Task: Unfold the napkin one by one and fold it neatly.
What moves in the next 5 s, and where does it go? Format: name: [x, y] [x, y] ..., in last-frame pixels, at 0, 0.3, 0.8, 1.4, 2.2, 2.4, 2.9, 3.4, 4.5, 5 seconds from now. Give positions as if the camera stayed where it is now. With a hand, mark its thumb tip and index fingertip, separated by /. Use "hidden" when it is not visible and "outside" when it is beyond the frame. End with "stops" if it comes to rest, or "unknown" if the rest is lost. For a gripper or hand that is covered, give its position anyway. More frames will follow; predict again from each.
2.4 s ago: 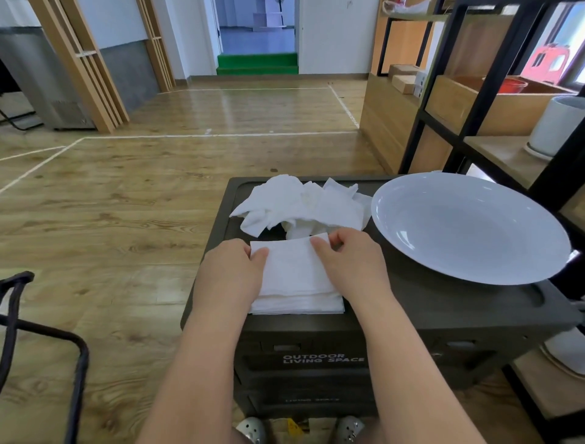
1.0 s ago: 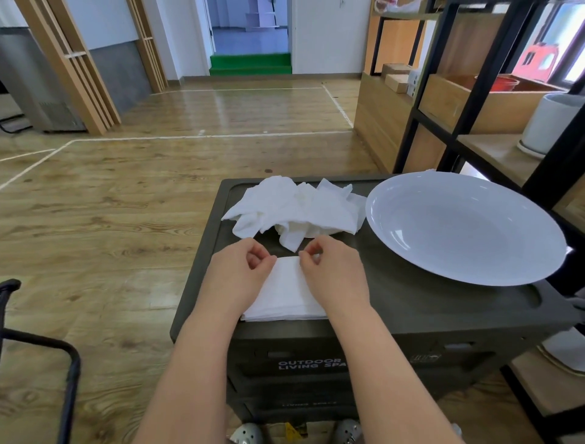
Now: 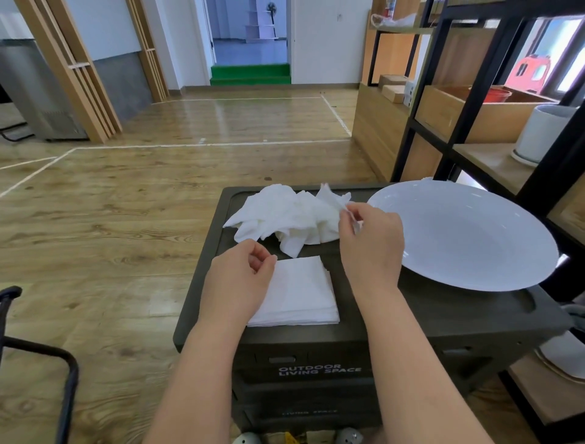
white paper napkin: [340, 206] [315, 208] [288, 264] [287, 284] [282, 291] [282, 291] [282, 291] [282, 291] hidden hidden
white paper napkin: hidden hidden hidden hidden [255, 211] [255, 211] [263, 208] [291, 209] [287, 270] [286, 280]
left hand: [272, 251]/[270, 258] [264, 206]/[280, 218] [262, 236]/[268, 264] [253, 256]/[243, 285] [271, 258]/[271, 262] [259, 247]/[263, 253] [224, 223]/[235, 218] [249, 200]/[261, 206] [255, 249]/[246, 275] [255, 262]/[253, 279]
right hand: [347, 207]/[345, 202] [347, 182]/[336, 176] [314, 238]/[319, 260] [311, 269]/[330, 281] [286, 254]/[296, 258] [288, 253]/[294, 258] [302, 232]/[299, 234] [291, 225]/[319, 185] [312, 229]/[307, 220] [309, 251]/[307, 229]

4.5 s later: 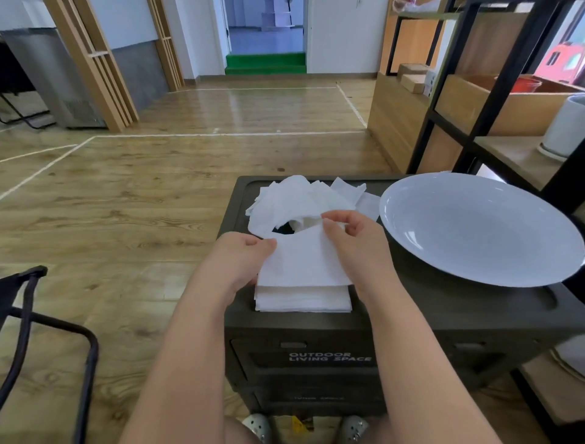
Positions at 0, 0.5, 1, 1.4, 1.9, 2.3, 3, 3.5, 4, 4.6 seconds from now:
white paper napkin: [302, 259] [300, 269] [298, 272] [296, 275] [296, 275] [296, 275] hidden hidden hidden hidden
white paper napkin: [264, 212] [264, 212] [264, 212] [264, 212] [264, 212] [263, 205] [307, 230] [300, 257] [298, 269] [299, 277]
left hand: [270, 237]/[261, 263] [270, 251]/[267, 267] [266, 243]/[244, 236] [289, 265]/[282, 256] [274, 238]/[255, 219] [253, 208]/[252, 207] [272, 215]/[285, 222] [270, 235]/[265, 250] [267, 248]/[257, 270] [293, 243]/[293, 244]
right hand: [327, 219]/[322, 210] [324, 241]/[322, 220] [320, 243]/[321, 225] [305, 254]/[305, 246] [313, 247]/[309, 245] [326, 230]/[321, 227] [326, 216]/[322, 232] [330, 235]/[336, 250] [325, 243]/[333, 251] [301, 238]/[294, 235]

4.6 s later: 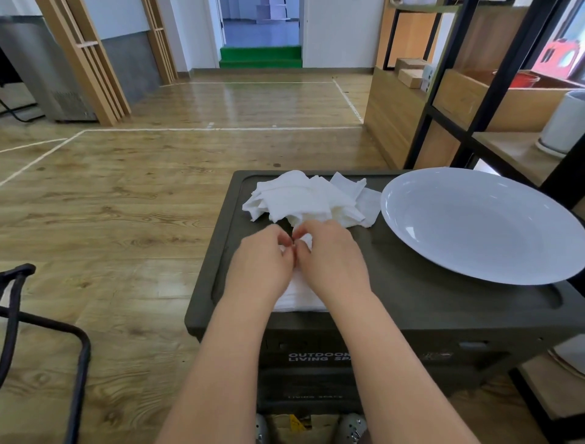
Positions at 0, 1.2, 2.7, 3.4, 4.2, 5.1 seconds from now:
white paper napkin: [292, 201] [296, 198] [295, 248] [298, 266] [305, 266] [304, 270]
left hand: [292, 239]/[292, 240] [286, 246]/[277, 247] [259, 221]/[249, 251] [262, 234]/[251, 258] [259, 229]/[251, 256] [290, 232]/[283, 240]
right hand: [301, 233]/[293, 231] [314, 208]/[310, 183] [322, 232]/[344, 259] [322, 257]/[343, 270] [331, 240]/[344, 253] [307, 239]/[308, 241]

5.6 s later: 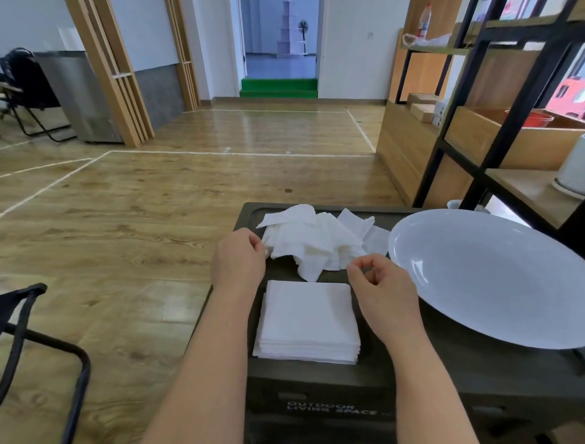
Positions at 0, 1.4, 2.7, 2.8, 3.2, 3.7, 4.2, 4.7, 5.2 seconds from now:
white paper napkin: [277, 238] [319, 257] [302, 306] [301, 308] [302, 315] [310, 315] stops
left hand: [254, 240]/[257, 245] [272, 244]/[304, 240] [273, 275]/[265, 305] [273, 279]/[257, 303] [277, 290]/[254, 322] [241, 275]/[242, 279] [316, 286]/[311, 253] [320, 291]/[311, 258] [311, 288]/[308, 259]
right hand: [347, 262]/[347, 262] [347, 252]/[342, 253] [331, 271]/[340, 293] [333, 276]/[341, 294] [333, 288]/[345, 296] [351, 273]/[339, 274] [343, 271]/[341, 259] [341, 271]/[336, 266] [336, 273]/[332, 267]

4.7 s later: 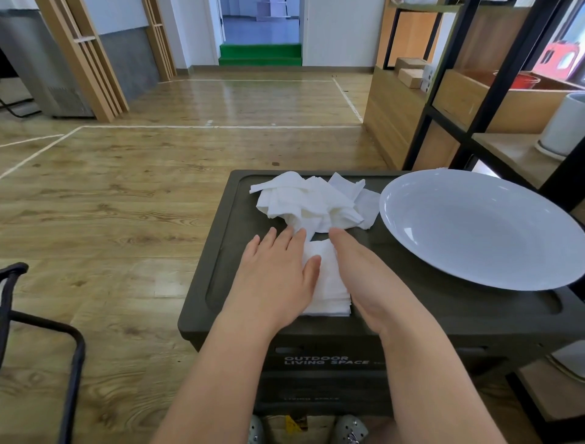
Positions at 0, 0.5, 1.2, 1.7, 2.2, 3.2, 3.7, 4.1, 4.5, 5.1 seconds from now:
white paper napkin: [279, 181] [279, 181] [285, 174] [286, 160] [311, 237] [295, 275] [296, 272] [296, 272] [296, 272] hidden
white paper napkin: hidden hidden hidden hidden hidden [307, 196] [307, 196] [306, 195] [309, 207] [290, 221]
left hand: [314, 250]/[304, 219] [305, 248]/[300, 221] [256, 176]/[259, 170] [268, 150]/[257, 165] [272, 207]/[279, 225] [259, 247]/[247, 263] [260, 241]/[245, 250] [255, 228]/[246, 244] [286, 236]/[266, 171] [266, 207]/[277, 212]
right hand: [335, 228]/[329, 226] [330, 230]/[325, 227] [330, 235]/[324, 227] [345, 215]/[366, 177] [336, 220]/[331, 236] [317, 252]/[334, 265] [307, 213]/[302, 211] [305, 218]/[296, 205] [309, 208]/[310, 201] [311, 198]/[329, 171]

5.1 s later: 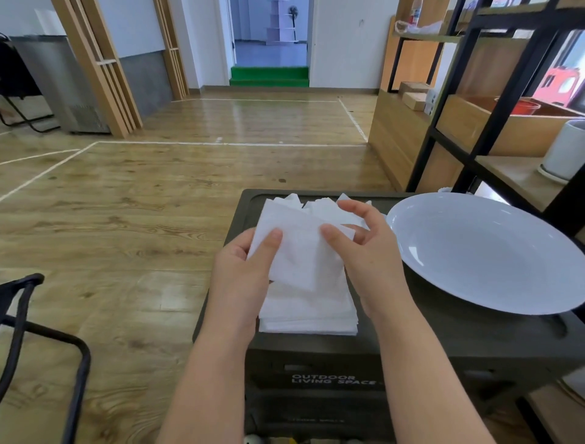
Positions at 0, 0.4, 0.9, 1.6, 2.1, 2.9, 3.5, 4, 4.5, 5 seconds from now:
white paper napkin: [303, 243] [300, 265] [302, 284] [312, 287] [312, 287] hidden hidden hidden hidden hidden
white paper napkin: hidden hidden [302, 230] [302, 230] [302, 230] [311, 240] [301, 266] [305, 283] [298, 289] [298, 289]
white paper napkin: hidden hidden [275, 215] [275, 215] [275, 215] [257, 210] [251, 225] stops
left hand: [280, 229]/[290, 234] [264, 247]/[270, 267] [270, 263]/[256, 292] [283, 254]/[259, 237] [299, 232]/[298, 243] [294, 231]/[296, 203] [278, 240]/[279, 255] [285, 259]/[262, 272] [284, 243]/[276, 252] [230, 225]/[221, 236]
right hand: [322, 221]/[339, 197] [327, 243]/[335, 228] [328, 266]/[336, 252] [334, 271]/[334, 247] [339, 245]/[342, 227] [335, 214]/[331, 212] [326, 250]/[337, 270] [327, 274]/[341, 286] [308, 245]/[306, 241] [304, 253]/[303, 255]

